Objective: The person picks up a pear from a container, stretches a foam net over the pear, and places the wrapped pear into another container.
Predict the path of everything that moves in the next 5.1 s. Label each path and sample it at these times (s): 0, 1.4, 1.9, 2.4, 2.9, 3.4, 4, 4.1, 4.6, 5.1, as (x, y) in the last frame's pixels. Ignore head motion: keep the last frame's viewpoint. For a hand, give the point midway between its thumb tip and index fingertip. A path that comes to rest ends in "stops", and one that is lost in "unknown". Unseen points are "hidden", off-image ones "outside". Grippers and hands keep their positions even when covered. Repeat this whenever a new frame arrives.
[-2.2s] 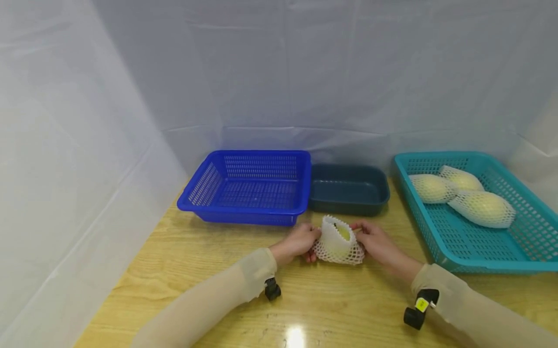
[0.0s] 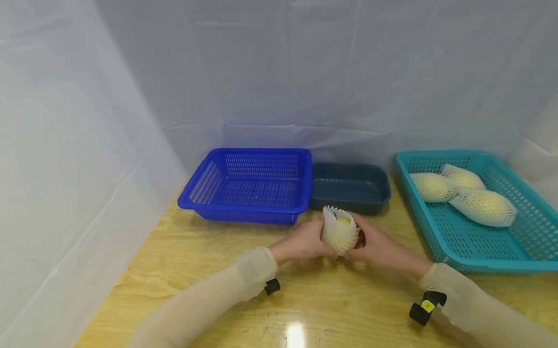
yellow pear: (341, 234) (349, 228) (344, 224) (343, 226) (344, 222) (341, 223) (341, 226) stops
white foam net sleeve: (340, 232) (348, 224) (344, 219) (343, 222) (344, 218) (340, 218) (339, 222) (340, 223) (340, 221) (336, 221)
left hand: (326, 236) (328, 225) (333, 222) (329, 223) stops
right hand: (332, 231) (338, 221) (339, 216) (342, 216) (342, 216) (340, 220) (342, 215) (342, 217) stops

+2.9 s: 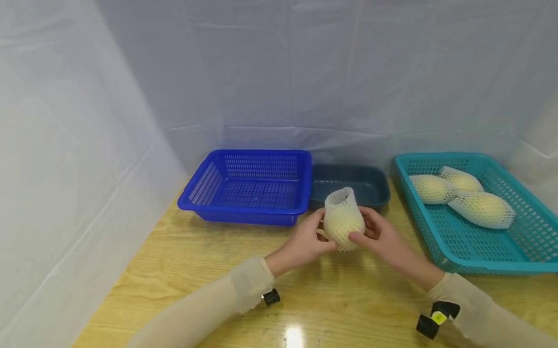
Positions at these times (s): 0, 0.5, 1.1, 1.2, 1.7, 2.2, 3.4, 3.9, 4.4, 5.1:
white foam net sleeve: (344, 219) (340, 219) (338, 223) (340, 224) (339, 222) (335, 222) (341, 221) (340, 225) (344, 232) (345, 234)
right hand: (341, 217) (339, 222) (342, 217) (341, 218) (340, 219) (339, 221) (339, 219) (338, 223) (338, 227) (337, 230)

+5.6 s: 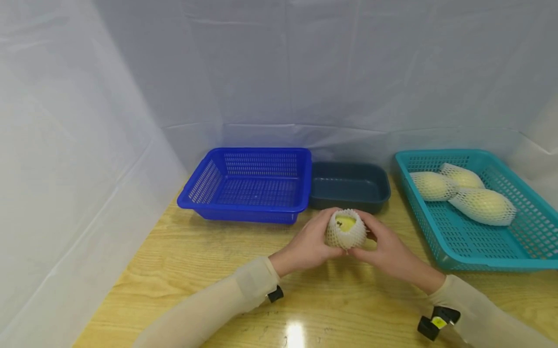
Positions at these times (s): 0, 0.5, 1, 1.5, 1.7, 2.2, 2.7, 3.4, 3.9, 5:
yellow pear: (346, 231) (357, 226) (395, 223) (431, 209) (442, 204) (457, 198) (449, 201) (454, 219) (456, 222) (465, 224)
white foam net sleeve: (346, 231) (357, 225) (394, 222) (430, 208) (441, 202) (455, 196) (447, 199) (451, 218) (453, 221) (464, 223)
left hand: (336, 228) (344, 224) (370, 227) (410, 239) (427, 242) (434, 244) (434, 244) (432, 245) (433, 245) (359, 213)
right hand: (337, 227) (346, 223) (377, 216) (414, 203) (425, 197) (435, 191) (434, 197) (432, 207) (432, 209) (381, 207)

